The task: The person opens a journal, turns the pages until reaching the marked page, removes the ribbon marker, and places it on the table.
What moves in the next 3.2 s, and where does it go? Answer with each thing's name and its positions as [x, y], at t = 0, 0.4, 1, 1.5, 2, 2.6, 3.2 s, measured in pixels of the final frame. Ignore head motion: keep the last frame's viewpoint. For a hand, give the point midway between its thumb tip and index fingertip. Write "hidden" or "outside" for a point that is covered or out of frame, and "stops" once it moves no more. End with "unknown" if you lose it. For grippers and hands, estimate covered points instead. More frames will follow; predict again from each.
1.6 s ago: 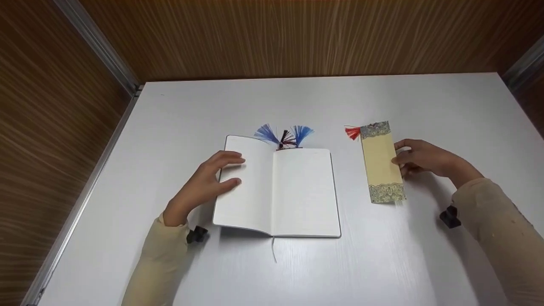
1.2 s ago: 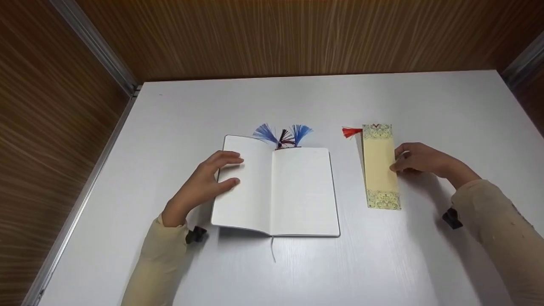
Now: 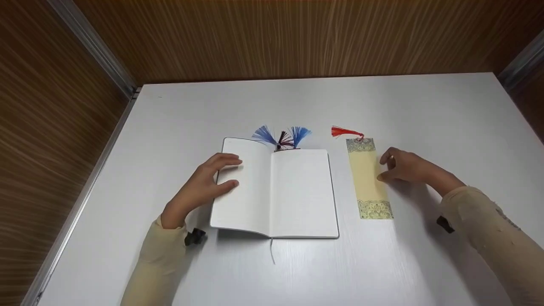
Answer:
right hand: [383, 169] [384, 161] [352, 161] [335, 179] [334, 182] [335, 180] [327, 173]

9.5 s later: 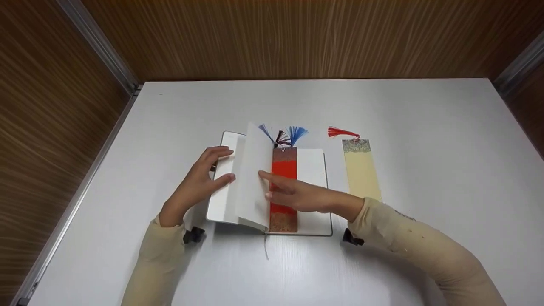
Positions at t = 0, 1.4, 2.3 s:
right hand: [266, 182] [260, 200] [302, 153]

